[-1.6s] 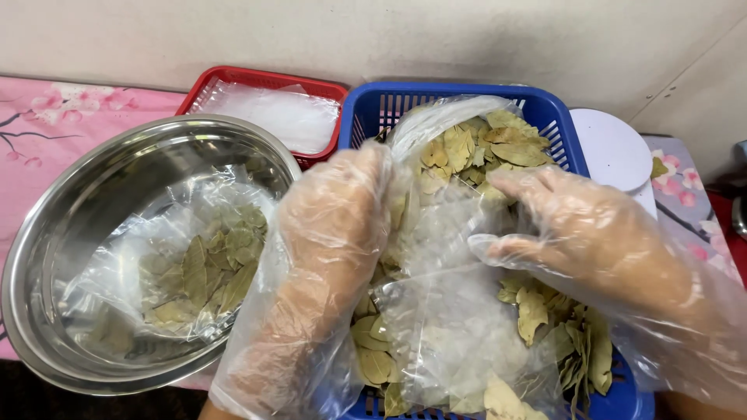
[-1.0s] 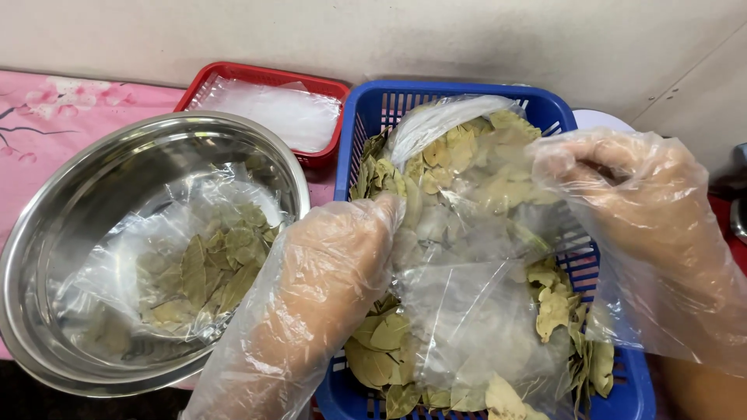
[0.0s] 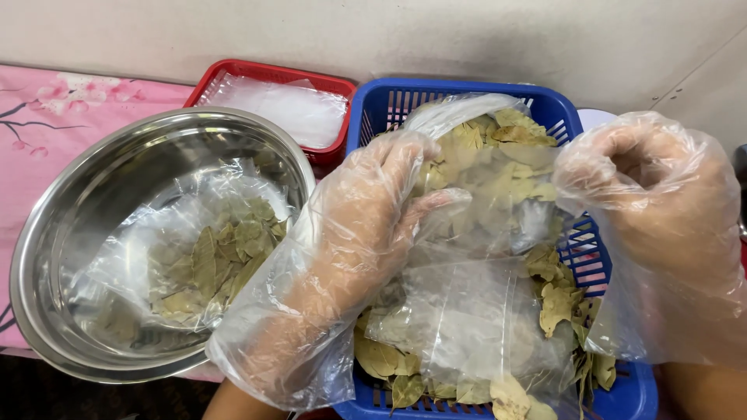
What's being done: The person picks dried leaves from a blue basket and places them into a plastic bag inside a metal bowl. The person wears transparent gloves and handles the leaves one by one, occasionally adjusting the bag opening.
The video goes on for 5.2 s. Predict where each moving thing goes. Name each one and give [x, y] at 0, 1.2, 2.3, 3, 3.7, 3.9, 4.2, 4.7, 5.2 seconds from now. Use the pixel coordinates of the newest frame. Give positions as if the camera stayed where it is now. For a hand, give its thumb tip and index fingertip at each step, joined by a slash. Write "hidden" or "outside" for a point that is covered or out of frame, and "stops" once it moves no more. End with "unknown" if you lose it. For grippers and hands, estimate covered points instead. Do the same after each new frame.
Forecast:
small clear plastic bag: [496, 196] [507, 242] [501, 246] [504, 246] [510, 244] stops
left hand: [453, 199]/[432, 161] [471, 223]/[496, 240] [482, 253]/[487, 199] [467, 241]/[495, 239] [478, 251]/[500, 229] [489, 262]/[507, 231] [482, 259]/[497, 231] [490, 265]/[499, 247] [491, 256]/[503, 236]
right hand: [577, 164]/[578, 177] [537, 231]/[541, 254] [528, 230]/[550, 263] [545, 224]/[538, 280] [491, 268]/[582, 273] [494, 288]/[595, 275] [491, 295]/[593, 278] [486, 284]/[580, 272] [522, 294]/[538, 268]

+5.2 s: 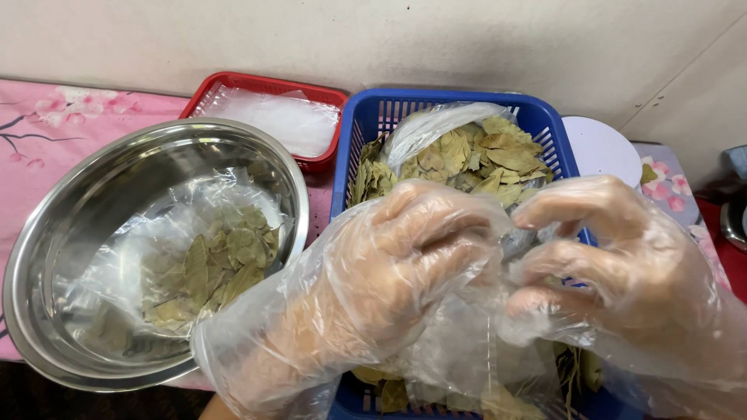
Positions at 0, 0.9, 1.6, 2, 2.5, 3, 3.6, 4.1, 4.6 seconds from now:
small clear plastic bag: [500, 251] [490, 235] [483, 261] [483, 254] [482, 261] [485, 267] [474, 284] [470, 277] [462, 250]
small bunch of dried bay leaves: [509, 154] [509, 154] [509, 154] [508, 166] [492, 206] [552, 172] [501, 237] [482, 242] [477, 254]
left hand: [480, 263]/[490, 244] [476, 302]/[496, 296] [461, 284]/[465, 285] [414, 269]/[462, 276] [404, 259]/[445, 260] [434, 259]/[457, 252] [468, 283]/[473, 258] [451, 267]/[465, 253] [421, 236]/[441, 227]
right hand: [512, 300]/[527, 274] [515, 335]/[501, 314] [538, 236]/[532, 235] [508, 218]/[517, 156] [495, 216]/[488, 203] [553, 162]/[573, 123] [508, 242]/[503, 226] [514, 229]/[489, 221] [554, 303]/[558, 259]

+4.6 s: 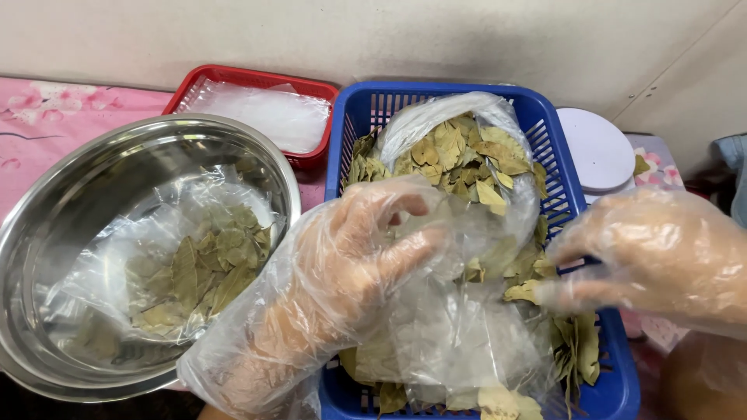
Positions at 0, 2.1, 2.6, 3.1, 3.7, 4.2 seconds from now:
small clear plastic bag: [465, 251] [472, 282] [479, 285] [485, 303] [488, 305] [467, 301]
bunch of large dried bay leaves: hidden [575, 180] [520, 237] [526, 261] [512, 251] [543, 230]
left hand: [422, 237]/[443, 229] [437, 254]/[456, 236] [445, 246]/[445, 197] [462, 264]/[465, 205] [450, 258]/[459, 256] [444, 254]/[458, 237]
right hand: [555, 300]/[558, 254] [621, 176]/[640, 121] [565, 223]/[561, 226] [557, 242]/[617, 270] [571, 238]/[545, 214] [586, 211]/[573, 196]

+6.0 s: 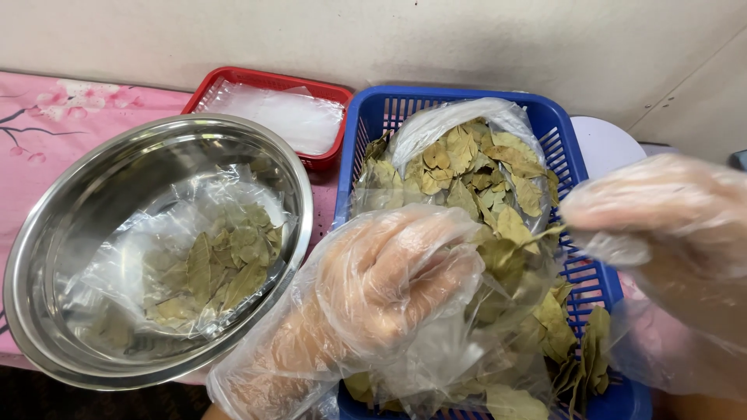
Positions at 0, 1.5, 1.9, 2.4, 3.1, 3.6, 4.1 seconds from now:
small clear plastic bag: [496, 297] [487, 291] [499, 304] [483, 300] [456, 249] [458, 246] [466, 266]
bunch of large dried bay leaves: [508, 254] [487, 259] [499, 280] [483, 302] [453, 237] [458, 238] [472, 255]
few dried bay leaves: hidden hidden hidden hidden hidden [521, 228] [602, 163]
left hand: [465, 265]/[464, 237] [455, 254]/[458, 246] [471, 264]/[470, 263] [462, 257]/[466, 245] [410, 223]/[394, 187] [415, 221]/[410, 197] [442, 245]/[428, 193]
right hand: [578, 246]/[578, 215] [580, 204]/[587, 184] [570, 255]/[534, 206] [503, 267]/[489, 244] [498, 297]/[493, 221] [516, 237]/[502, 232] [671, 187]/[657, 195]

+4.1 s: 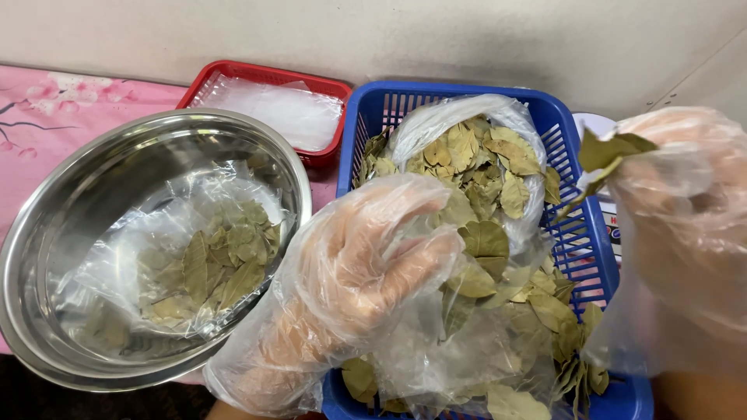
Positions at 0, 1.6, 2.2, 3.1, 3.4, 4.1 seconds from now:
small clear plastic bag: [469, 268] [489, 234] [475, 254] [479, 229] [490, 221] [466, 252]
bunch of large dried bay leaves: [476, 257] [487, 244] [472, 262] [477, 241] [490, 237] [472, 268]
left hand: [444, 246]/[431, 192] [462, 235]/[446, 253] [420, 227]/[425, 231] [430, 216]/[418, 230] [425, 224]/[423, 237] [437, 228]/[439, 227]
right hand: [673, 186]/[659, 194] [544, 247]/[542, 243] [535, 294]/[516, 264] [544, 246]/[508, 206] [532, 235]/[538, 204] [517, 232]/[517, 209]

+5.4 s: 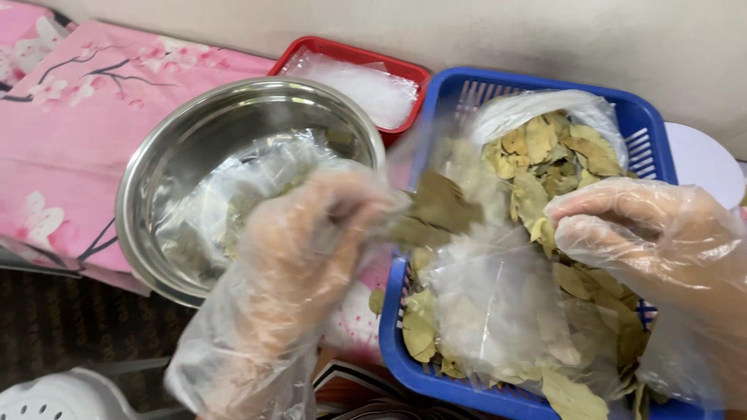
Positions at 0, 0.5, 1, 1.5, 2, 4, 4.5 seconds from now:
small clear plastic bag: [426, 204] [304, 202] [305, 205] [293, 211] [319, 200] stops
bunch of large dried bay leaves: [434, 210] [313, 205] [314, 208] [300, 215] hidden hidden hidden
small clear plastic bag: hidden [467, 214] [467, 214] [467, 214] [467, 214] [555, 263] [544, 277]
left hand: [389, 210]/[391, 196] [282, 192]/[267, 197] [288, 203]/[270, 199] [260, 204]/[225, 184] [348, 217]/[321, 193] [560, 246]/[590, 186] [516, 238]/[552, 225]
right hand: [568, 224]/[557, 223] [537, 267]/[527, 245] [531, 265]/[520, 249] [523, 262]/[522, 247] [537, 280]/[527, 250] [628, 224]/[577, 224] [533, 291]/[623, 272]

